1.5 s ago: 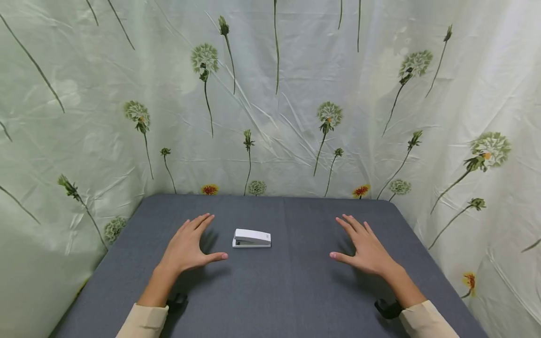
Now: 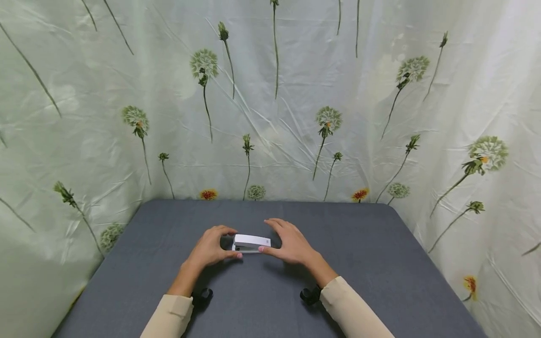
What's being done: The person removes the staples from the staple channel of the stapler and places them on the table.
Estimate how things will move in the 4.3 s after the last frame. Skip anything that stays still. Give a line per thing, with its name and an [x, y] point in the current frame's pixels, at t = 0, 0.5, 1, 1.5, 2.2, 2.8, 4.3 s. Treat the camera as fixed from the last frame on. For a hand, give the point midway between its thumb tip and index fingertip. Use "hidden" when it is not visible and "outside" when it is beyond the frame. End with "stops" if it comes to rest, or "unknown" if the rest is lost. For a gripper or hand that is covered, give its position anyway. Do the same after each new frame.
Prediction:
right hand: [259, 236] [244, 240] [238, 243] [236, 242] [247, 233] [263, 228] [292, 239]

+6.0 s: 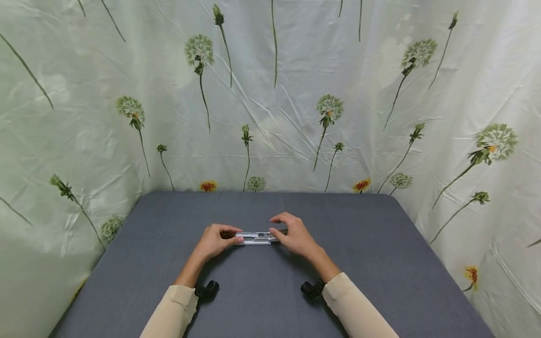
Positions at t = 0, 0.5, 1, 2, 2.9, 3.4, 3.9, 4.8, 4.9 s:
silver strip of staples: hidden hidden hidden [252, 235] [257, 233] [263, 229] [273, 225] [297, 225] [300, 225]
right hand: [267, 228] [256, 238] [255, 240] [252, 235] [256, 234] [263, 231] [273, 227] [297, 227] [300, 227]

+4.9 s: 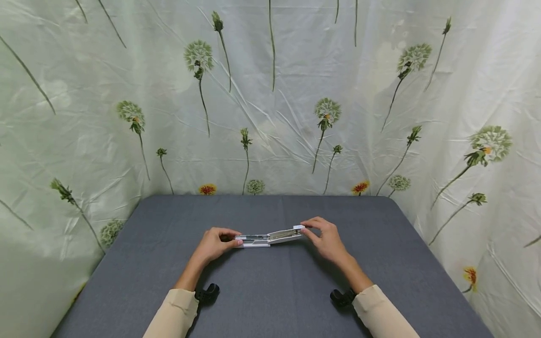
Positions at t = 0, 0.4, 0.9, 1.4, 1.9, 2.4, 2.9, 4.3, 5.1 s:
silver strip of staples: [298, 227] [313, 227] [320, 232] [320, 239] [318, 241] [319, 242] [319, 242] hidden [318, 242]
right hand: [299, 229] [313, 229] [322, 233] [321, 240] [319, 242] [319, 244] [319, 244] [304, 232] [267, 231]

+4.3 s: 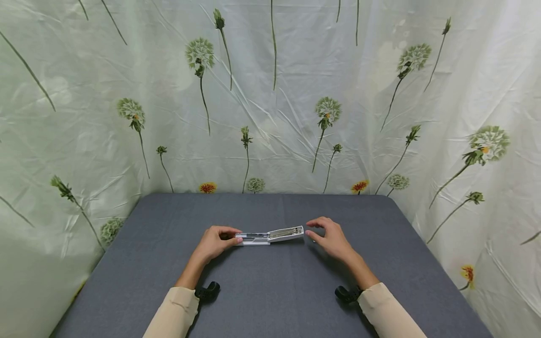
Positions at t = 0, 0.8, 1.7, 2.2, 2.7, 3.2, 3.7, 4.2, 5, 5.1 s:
white stapler: [260, 238] [259, 238] [249, 240] [245, 241] [245, 242] [244, 243] [245, 242] [249, 242] [260, 239] [260, 239]
silver strip of staples: hidden hidden hidden [242, 235] [241, 235] [240, 235] [241, 235] [244, 233] [261, 227] [264, 226]
right hand: [305, 230] [267, 229] [247, 240] [243, 240] [241, 238] [239, 236] [238, 236] [242, 234] [261, 229] [263, 228]

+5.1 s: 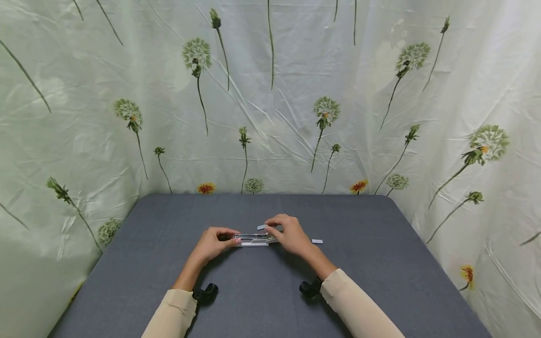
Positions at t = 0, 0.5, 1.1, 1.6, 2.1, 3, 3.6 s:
silver strip of staples: [262, 227] [280, 225] [304, 223] [317, 226] [326, 230] [328, 238] [330, 241]
right hand: [261, 229] [280, 226] [304, 224] [318, 228] [327, 233] [330, 239] [331, 244]

